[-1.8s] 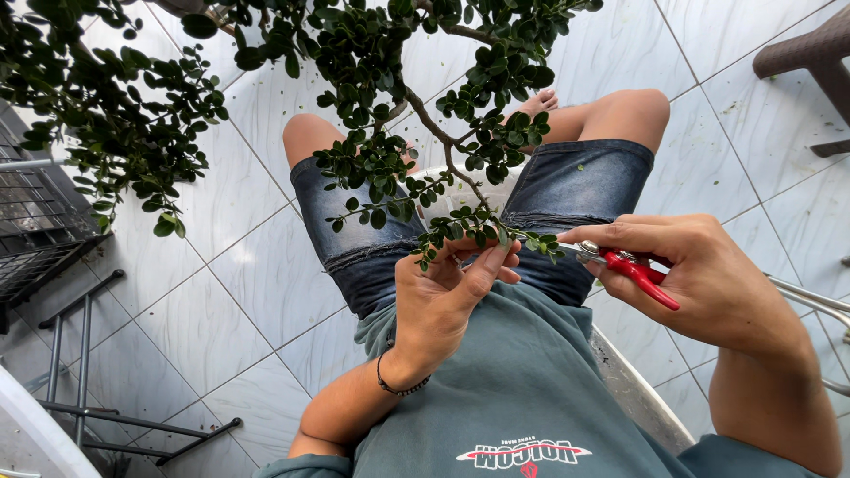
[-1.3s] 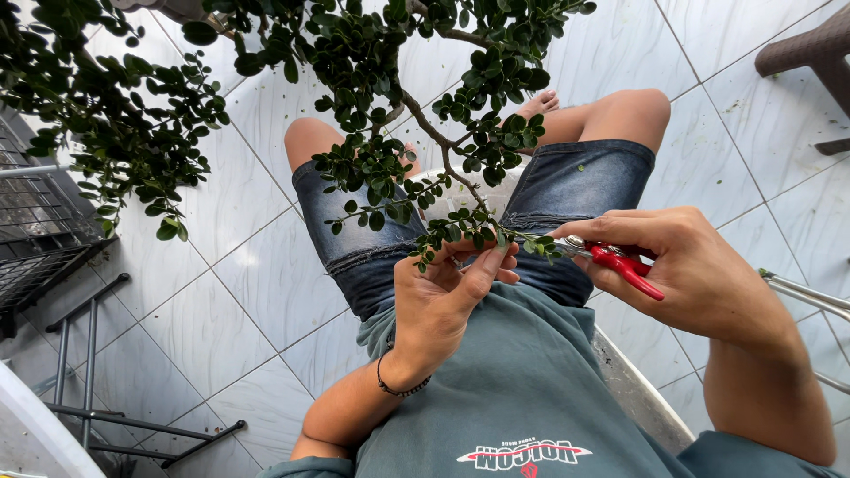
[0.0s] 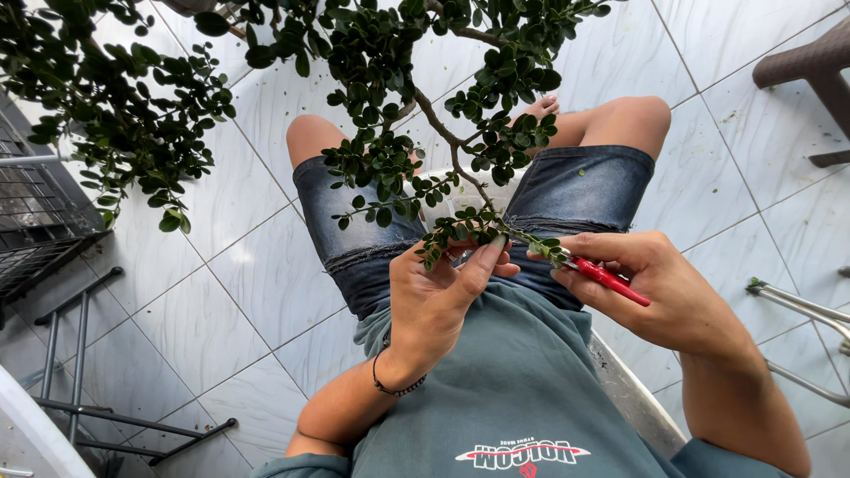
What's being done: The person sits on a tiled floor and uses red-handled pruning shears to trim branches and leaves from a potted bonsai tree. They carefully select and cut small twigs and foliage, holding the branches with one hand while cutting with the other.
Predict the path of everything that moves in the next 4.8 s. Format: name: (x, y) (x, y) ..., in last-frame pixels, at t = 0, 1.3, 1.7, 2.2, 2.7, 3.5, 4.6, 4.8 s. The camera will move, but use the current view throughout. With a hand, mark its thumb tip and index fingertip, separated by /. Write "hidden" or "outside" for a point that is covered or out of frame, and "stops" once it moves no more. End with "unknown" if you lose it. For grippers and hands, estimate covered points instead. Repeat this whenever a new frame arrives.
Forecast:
red-handled pruning shears: (582, 266) (620, 232) (608, 235) (608, 237) (597, 237) (659, 244) (603, 276) (603, 277)
left hand: (501, 255)/(503, 250) (488, 256)/(504, 240) (487, 257)/(502, 240) (489, 257)/(505, 245) (487, 262)/(502, 250) (510, 258)/(522, 237) (521, 242)/(521, 227) (523, 240)/(523, 229)
right hand: (562, 286)/(553, 275) (663, 210)/(604, 192) (675, 217)/(603, 194) (668, 218)/(605, 195) (613, 207)/(589, 198) (646, 240)/(625, 218) (575, 281)/(569, 257) (574, 279)/(569, 265)

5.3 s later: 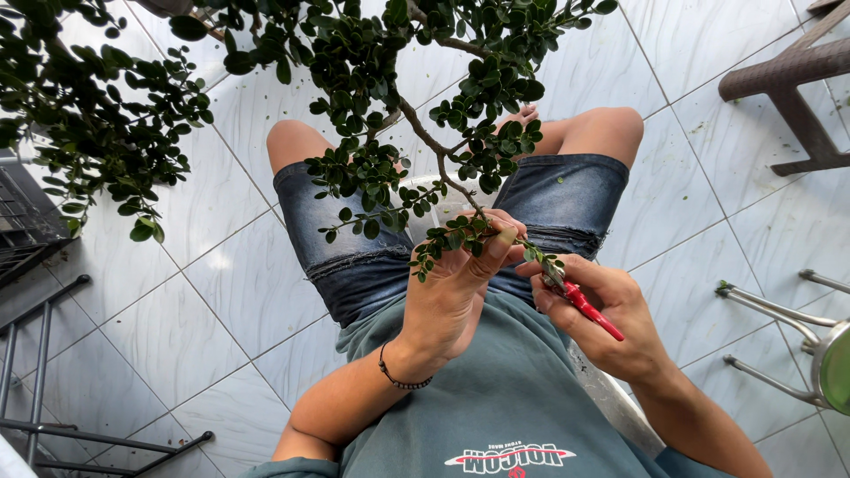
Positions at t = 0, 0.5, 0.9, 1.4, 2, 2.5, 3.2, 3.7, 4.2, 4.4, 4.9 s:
red-handled pruning shears: (568, 289) (559, 290) (549, 292) (549, 296) (551, 289) (553, 301) (554, 293) (556, 292) (561, 299) (607, 301) (597, 281)
right hand: (539, 305)/(523, 285) (537, 310)/(515, 295) (532, 316)/(511, 305) (534, 323)/(516, 316) (522, 301)/(517, 307) (545, 319)/(512, 322) (543, 307)/(516, 309) (551, 310)/(514, 310) (551, 312)/(523, 317) (579, 308)/(570, 291) (571, 286)/(564, 257)

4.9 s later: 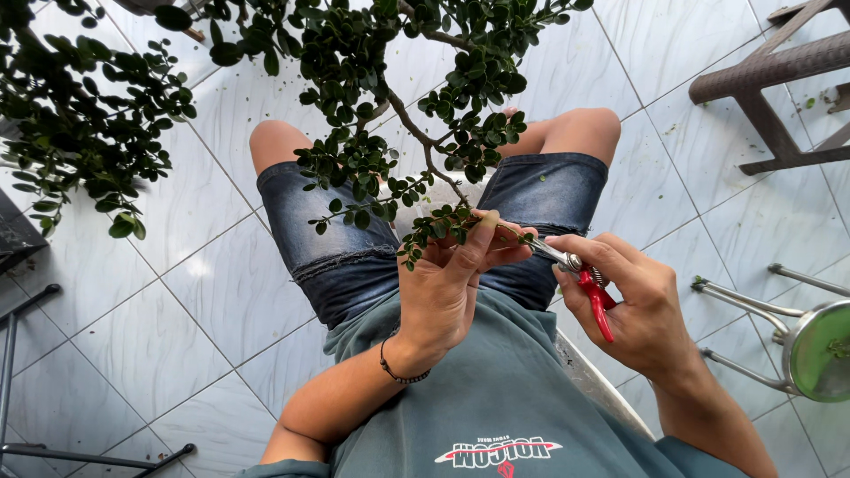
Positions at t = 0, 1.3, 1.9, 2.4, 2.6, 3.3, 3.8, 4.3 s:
red-handled pruning shears: (583, 272) (583, 299) (585, 290) (581, 287) (578, 286) (593, 298) (593, 294) (582, 286)
left hand: (488, 234)/(502, 230) (484, 237)/(502, 239) (485, 239)/(499, 234) (485, 238)/(498, 235) (486, 237)/(499, 235) (495, 265)/(492, 227) (509, 271)/(490, 230) (501, 267)/(495, 240)
right hand: (558, 278)/(551, 250) (567, 315)/(540, 312) (568, 306)/(538, 302) (563, 305)/(538, 299) (561, 303)/(532, 294) (571, 312)/(555, 282) (568, 306)/(558, 274) (559, 295)/(552, 264)

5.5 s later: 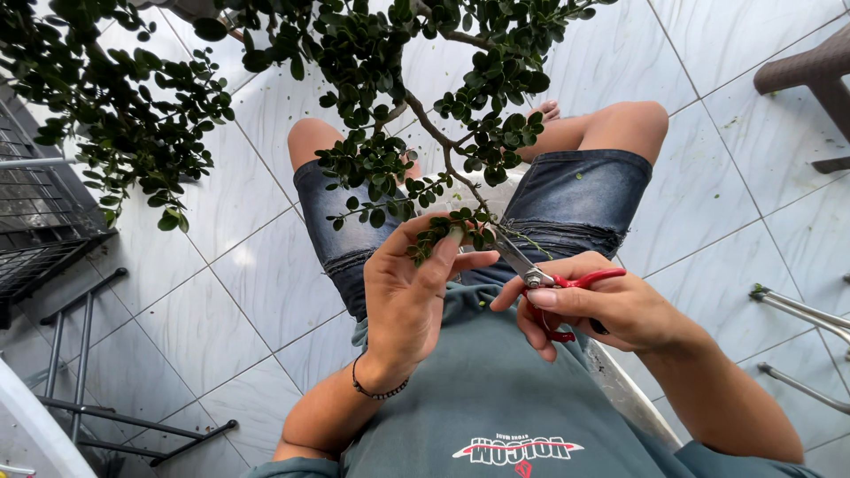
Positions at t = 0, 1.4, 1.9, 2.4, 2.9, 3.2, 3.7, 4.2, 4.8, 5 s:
red-handled pruning shears: (545, 284) (533, 283) (530, 292) (525, 285) (539, 299) (530, 299) (530, 288) (518, 285) stops
left hand: (451, 250)/(452, 225) (456, 247)/(442, 227) (460, 250)/(440, 220) (461, 250)/(438, 215) (462, 254)/(450, 222) (461, 248)/(449, 219) (464, 243)/(452, 217) (441, 238)/(452, 214) (432, 232)/(456, 215) (434, 233)/(457, 213)
right hand: (538, 301)/(502, 317) (518, 300)/(498, 316) (516, 310)/(487, 316) (513, 303)/(483, 312) (525, 314)/(503, 324) (528, 317)/(502, 339) (525, 308)/(515, 338) (509, 302)/(497, 322) (506, 297)/(493, 315) (505, 298)/(490, 313)

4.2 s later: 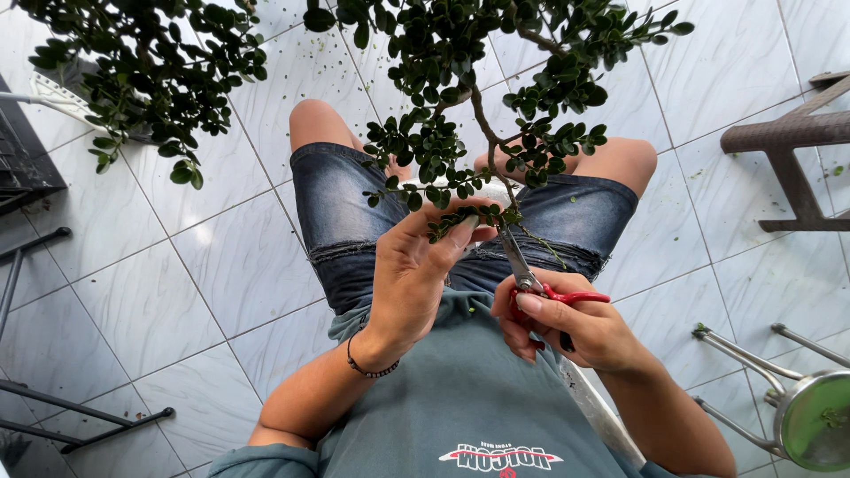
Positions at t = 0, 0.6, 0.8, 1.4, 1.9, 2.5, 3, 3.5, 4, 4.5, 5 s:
red-handled pruning shears: (531, 291) (529, 285) (530, 286) (528, 282) (532, 282) (550, 323) (540, 293) (532, 306) (521, 306) (522, 303) (568, 341)
right hand: (522, 306)/(504, 325) (520, 301)/(500, 317) (520, 301)/(498, 315) (519, 299)/(499, 316) (528, 299)/(494, 309) (539, 333)/(511, 342) (529, 306)/(504, 317) (523, 320)/(506, 343) (515, 320)/(497, 344) (513, 316)/(494, 341) (552, 355)/(536, 330)

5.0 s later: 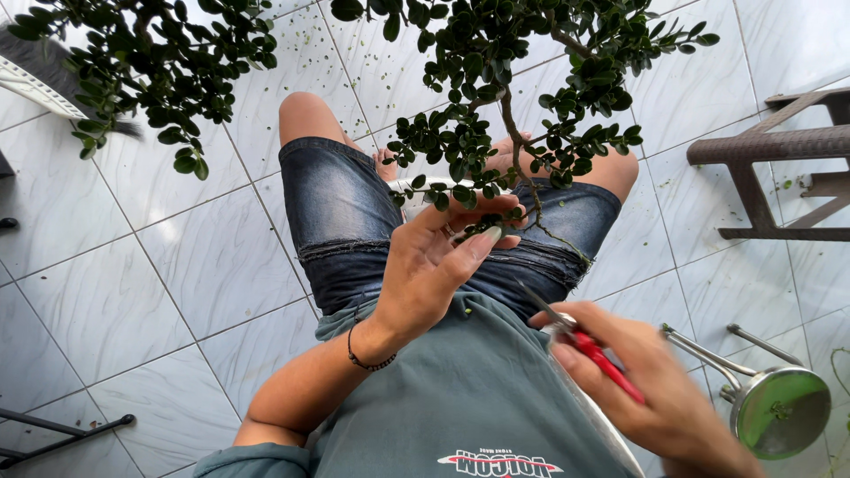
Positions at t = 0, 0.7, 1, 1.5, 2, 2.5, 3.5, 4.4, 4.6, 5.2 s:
red-handled pruning shears: (579, 340) (610, 270) (599, 267) (613, 264) (607, 266) (592, 297) (559, 259) (532, 281) (533, 283) (529, 291)
left hand: (496, 240)/(508, 214) (504, 235)/(510, 216) (504, 235)/(511, 220) (490, 225)/(496, 214) (486, 230)/(496, 215) (488, 252)/(484, 218) (483, 249)/(485, 223) (468, 247)/(484, 223) stops
right hand: (564, 353)/(547, 329) (649, 264)/(624, 217) (649, 269)/(623, 224) (656, 313)/(627, 220) (655, 307)/(627, 224) (575, 320)/(564, 297) (542, 276)/(514, 258) (515, 298)/(489, 311) (521, 303)/(486, 309) (516, 309)/(482, 318)

